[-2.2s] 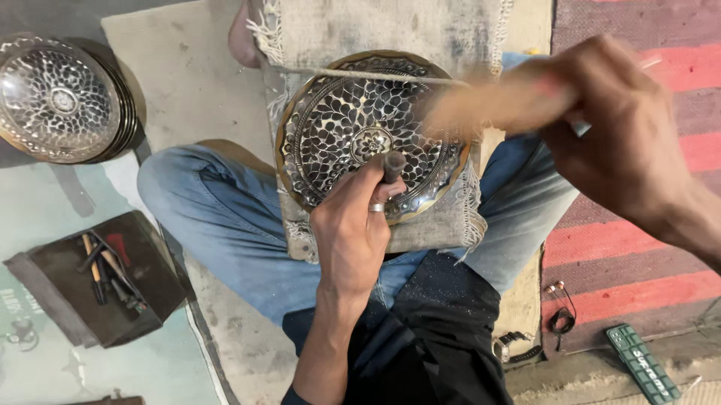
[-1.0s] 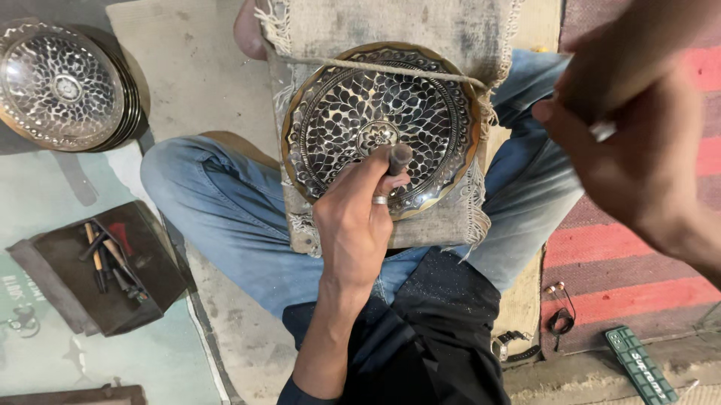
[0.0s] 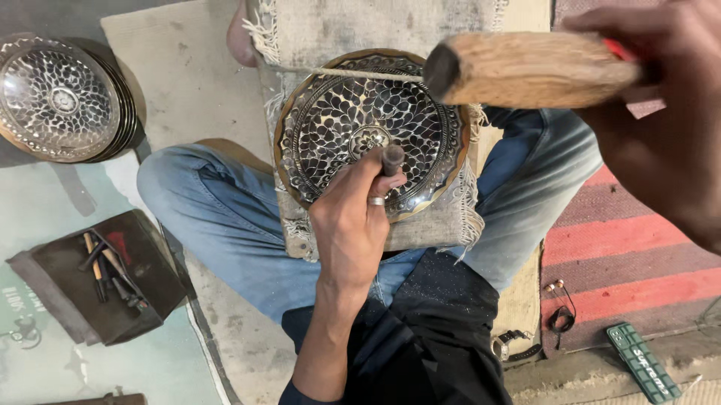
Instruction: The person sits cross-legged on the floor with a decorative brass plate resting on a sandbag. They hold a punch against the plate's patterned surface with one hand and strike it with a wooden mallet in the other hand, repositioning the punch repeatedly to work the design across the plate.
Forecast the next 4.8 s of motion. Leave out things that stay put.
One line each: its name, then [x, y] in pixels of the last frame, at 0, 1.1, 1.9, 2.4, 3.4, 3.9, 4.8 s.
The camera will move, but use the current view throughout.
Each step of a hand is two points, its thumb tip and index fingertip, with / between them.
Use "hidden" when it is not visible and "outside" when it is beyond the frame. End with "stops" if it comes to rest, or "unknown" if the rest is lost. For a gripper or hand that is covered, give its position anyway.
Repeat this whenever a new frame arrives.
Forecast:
metal punch: [390, 165] [393, 167] [390, 167] [430, 169] [433, 177] stops
wooden mallet with red tape: [546, 70] [530, 89] [479, 121] [654, 164] [663, 134] [624, 144] [602, 131]
left hand: [386, 175]/[391, 148] [380, 179]/[390, 148] [378, 178]/[392, 149] [423, 178]/[449, 148] [388, 182]/[432, 165] [392, 177]/[433, 166] [401, 177]/[435, 163]
right hand: [562, 96]/[587, 56] [537, 113]/[551, 72] [529, 121]/[534, 87] [572, 172]/[601, 152] [563, 171]/[602, 134] [555, 168]/[594, 132] [548, 163]/[591, 132]

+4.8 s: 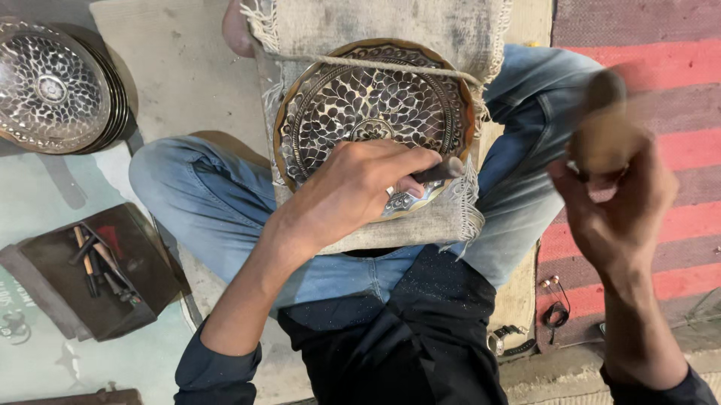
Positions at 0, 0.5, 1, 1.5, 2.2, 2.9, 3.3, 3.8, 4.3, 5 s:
metal punch: [431, 173] [429, 174] [429, 175] [432, 174] [432, 176] [196, 220] [176, 307] [258, 247] [338, 190] [372, 172]
wooden mallet with red tape: [603, 129] [553, 151] [517, 162] [562, 150] [615, 135] [646, 129] [622, 176] [600, 196] [624, 148] [504, 80]
left hand: [399, 173]/[434, 159] [397, 176]/[433, 162] [396, 173]/[433, 160] [397, 174]/[434, 165] [396, 176]/[432, 163] [258, 242]/[232, 178] [149, 279]/[206, 262] [249, 326]/[250, 281] [353, 202]/[339, 181] [354, 198]/[368, 155]
right hand: [547, 161]/[592, 131] [545, 164]/[567, 141] [542, 174]/[543, 152] [523, 166]/[545, 153] [525, 170]/[558, 141] [589, 145]/[599, 130] [601, 169]/[602, 156] [607, 183]/[606, 169] [602, 150]/[609, 129] [541, 116]/[538, 31]

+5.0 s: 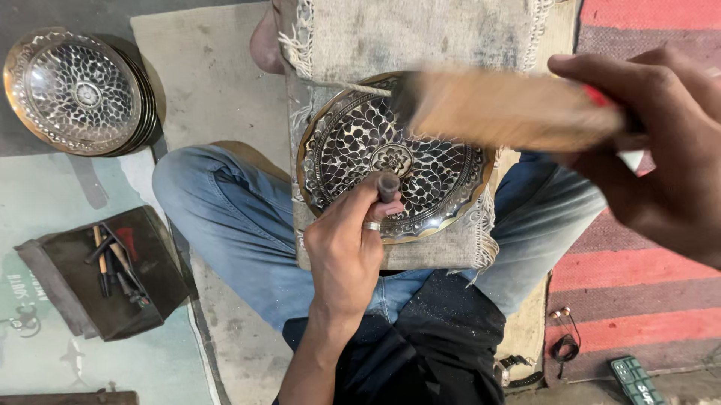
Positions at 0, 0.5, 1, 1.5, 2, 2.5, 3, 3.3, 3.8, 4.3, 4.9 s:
metal punch: [386, 191] [384, 192] [384, 191] [384, 192] [382, 199] [385, 195] [386, 193] [385, 193] [355, 215] [357, 210] [359, 210]
wooden mallet with red tape: [524, 110] [553, 100] [612, 72] [562, 75] [482, 153] [473, 151] [543, 79] [485, 146] [614, 72] [490, 115] [450, 147]
left hand: [366, 215]/[384, 174] [366, 218]/[381, 175] [372, 209]/[380, 174] [374, 207]/[379, 182] [383, 201]/[383, 183] [375, 204]/[378, 174] [373, 207]/[380, 174] [373, 209]/[383, 170] [367, 203]/[358, 183] [370, 215]/[356, 200] [368, 212]/[359, 202]
right hand: [560, 147]/[561, 65] [547, 153]/[586, 91] [576, 153]/[596, 84] [550, 138]/[606, 71] [561, 144]/[549, 99] [574, 137]/[536, 116] [544, 146]/[583, 104] [570, 150]/[543, 119] [564, 140]/[592, 99] [587, 89]/[562, 50] [542, 107]/[507, 61]

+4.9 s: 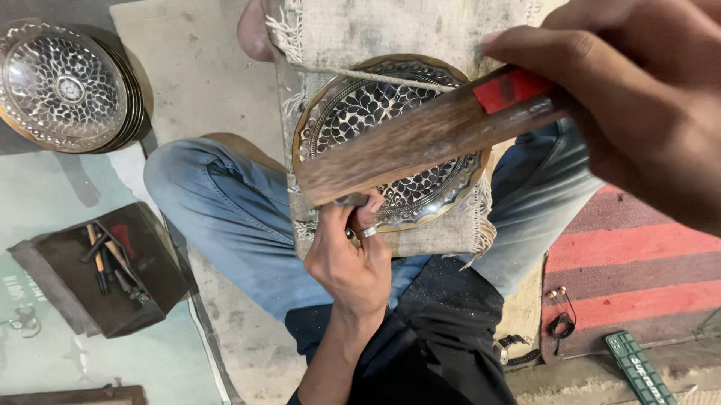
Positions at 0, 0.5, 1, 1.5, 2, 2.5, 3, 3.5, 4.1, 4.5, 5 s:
metal punch: [355, 199] [357, 202] [357, 201] [357, 195] [356, 199] [427, 164] [421, 172] [410, 176] [410, 178] [410, 179] [405, 177]
wooden mallet with red tape: [445, 133] [431, 142] [434, 139] [434, 91] [452, 136] [715, 88] [581, 113] [573, 96] [523, 130] [505, 144] [623, 88]
left hand: [365, 201]/[355, 191] [364, 210]/[357, 188] [362, 210]/[353, 186] [361, 206]/[357, 193] [367, 198]/[358, 187] [410, 184]/[433, 156] [399, 191]/[421, 151] [398, 192]/[410, 157] [394, 190]/[409, 154] [390, 196]/[408, 158] [399, 179]/[411, 157]
right hand: [536, 88]/[501, 42] [548, 102]/[492, 64] [528, 111]/[483, 68] [529, 111]/[508, 52] [540, 116]/[514, 75] [655, 142]/[692, 86] [623, 132]/[656, 86] [601, 119]/[608, 67] [589, 140]/[587, 115] [568, 143]/[581, 107] [575, 147]/[620, 107]

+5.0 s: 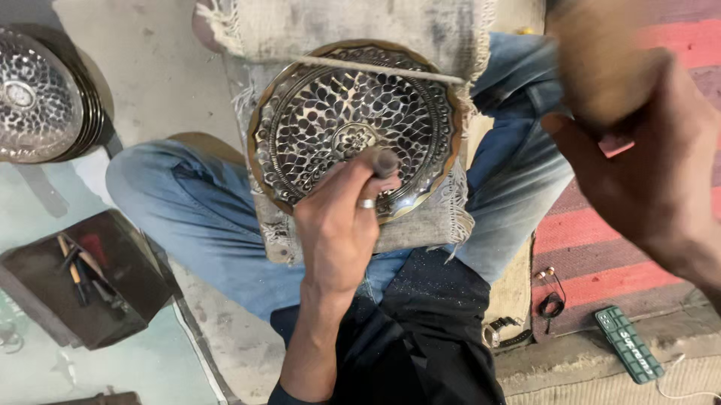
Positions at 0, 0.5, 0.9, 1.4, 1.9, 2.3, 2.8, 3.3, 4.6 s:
wooden mallet with red tape: [603, 62] [552, 83] [553, 67] [484, 115] [541, 55] [521, 92] [517, 101] [523, 89] [480, 117]
left hand: [377, 170]/[387, 147] [374, 168]/[384, 151] [369, 177]/[377, 147] [370, 173]/[374, 146] [369, 177]/[376, 149] [366, 181]/[377, 148] [371, 169]/[379, 150] [371, 165]/[377, 147] [355, 180]/[370, 148]
right hand: [556, 127]/[600, 82] [573, 110]/[594, 55] [566, 101]/[599, 35] [561, 107]/[548, 82] [531, 114]/[577, 67] [548, 122]/[552, 100] [567, 110]/[571, 79] [571, 98]/[576, 60] [564, 121]/[542, 98]

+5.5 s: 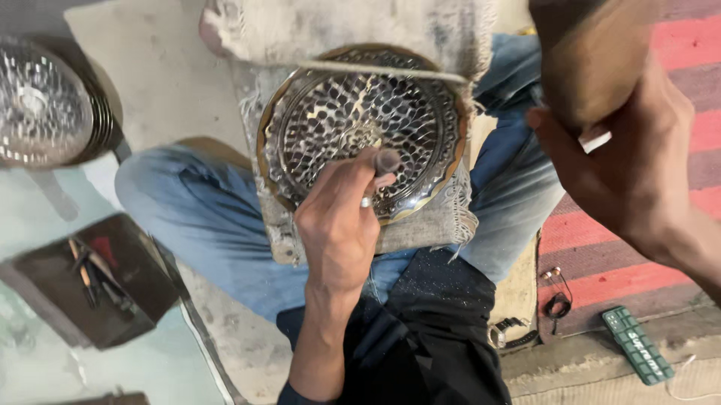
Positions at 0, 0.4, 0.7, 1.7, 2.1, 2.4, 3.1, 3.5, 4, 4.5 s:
metal punch: [384, 165] [379, 170] [378, 161] [279, 206] [315, 194] [326, 190] [365, 174] [409, 158] [414, 166] [416, 165]
wooden mallet with red tape: [591, 56] [479, 131] [578, 62] [631, 348] hidden hidden hidden [612, 169] [560, 149] [536, 156]
left hand: [363, 181]/[376, 153] [364, 179]/[379, 148] [368, 169]/[377, 144] [299, 193]/[276, 173] [328, 181]/[321, 160] [339, 174]/[336, 155] [368, 167]/[380, 147] [377, 168]/[415, 143] stops
right hand: [533, 115]/[571, 75] [562, 118]/[548, 102] [554, 120]/[600, 69] [577, 394]/[560, 384] [534, 329]/[522, 308] [528, 306]/[520, 274] [530, 372]/[519, 323] [513, 257]/[526, 200] [543, 172]/[593, 133] [536, 161]/[552, 142]

